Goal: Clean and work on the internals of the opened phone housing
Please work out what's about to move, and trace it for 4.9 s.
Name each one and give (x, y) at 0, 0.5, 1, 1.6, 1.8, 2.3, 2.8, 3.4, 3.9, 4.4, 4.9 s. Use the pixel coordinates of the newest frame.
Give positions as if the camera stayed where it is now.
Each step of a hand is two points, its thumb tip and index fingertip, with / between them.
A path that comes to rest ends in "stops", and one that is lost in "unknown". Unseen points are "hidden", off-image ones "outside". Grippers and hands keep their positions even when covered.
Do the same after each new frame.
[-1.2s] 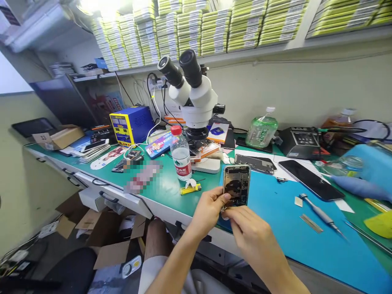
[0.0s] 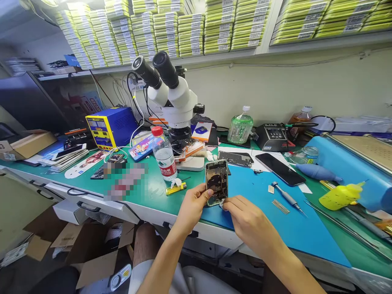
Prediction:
opened phone housing: (216, 183) (216, 184) (217, 184) (217, 184) (218, 184) (218, 186) (218, 186) (219, 186) (218, 185) (220, 188) (220, 190)
small white cleaning cloth: (222, 203) (224, 202) (225, 204) hidden hidden hidden hidden hidden hidden (282, 217) (279, 206)
left hand: (216, 188)/(220, 186) (218, 189)/(220, 188) (217, 189)/(220, 189) (219, 191)/(219, 194) (218, 191)/(218, 195) (218, 193)/(218, 193) (218, 192)/(219, 194) (219, 192)/(217, 196) (219, 190)/(219, 191) (216, 187)/(217, 182) (213, 188)/(214, 181)
right hand: (231, 207)/(222, 214) (236, 208)/(228, 216) (233, 205)/(226, 213) (233, 208)/(226, 215) (226, 209)/(219, 214) (215, 216)/(218, 216) (213, 216)/(216, 216) (215, 214)/(217, 215) (223, 212)/(215, 217) (284, 205)/(274, 209) (274, 200)/(267, 195)

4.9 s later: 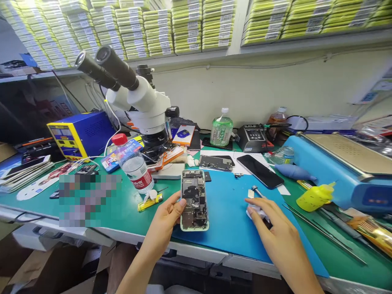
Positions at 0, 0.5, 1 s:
opened phone housing: (194, 200) (198, 226) (202, 214)
small white cleaning cloth: (255, 212) (254, 224) (260, 226)
left hand: (185, 199)/(190, 190) (198, 197)/(198, 204) (201, 224)/(200, 198)
right hand: (250, 207)/(244, 201) (260, 211)/(253, 208) (268, 214)/(257, 211)

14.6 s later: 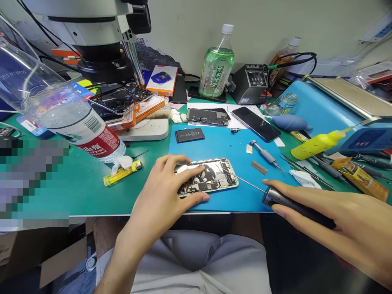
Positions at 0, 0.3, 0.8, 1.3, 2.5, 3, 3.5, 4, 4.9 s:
black-handled tool with thin metal shaft: hidden (290, 204) (293, 204) (299, 208) (300, 211) (299, 209) (298, 209) (297, 210) (296, 207)

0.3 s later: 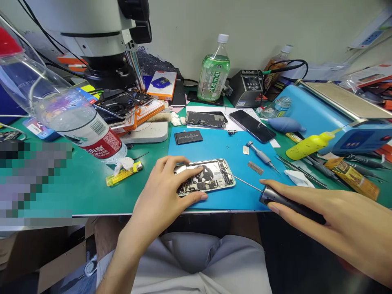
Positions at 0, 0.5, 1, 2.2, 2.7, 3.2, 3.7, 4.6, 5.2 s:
black-handled tool with thin metal shaft: (283, 201) (285, 201) (290, 205) (292, 208) (291, 206) (290, 205) (289, 206) (288, 203) (287, 203)
right hand: (272, 203)/(255, 186) (272, 203)/(256, 184) (277, 206)/(260, 189) (277, 208)/(260, 191) (277, 207)/(260, 191) (277, 205)/(260, 190) (275, 205)/(260, 193) (273, 203)/(258, 190) (273, 203)/(259, 189)

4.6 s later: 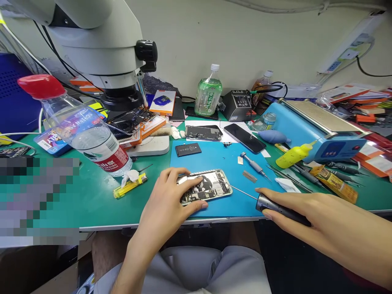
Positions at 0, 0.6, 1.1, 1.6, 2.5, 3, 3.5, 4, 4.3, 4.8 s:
right hand: (264, 208)/(252, 197) (264, 209)/(253, 196) (265, 206)/(253, 196) (262, 207)/(250, 193) (260, 205)/(248, 191) (266, 212)/(253, 194) (270, 214)/(254, 196) (268, 215)/(255, 197) stops

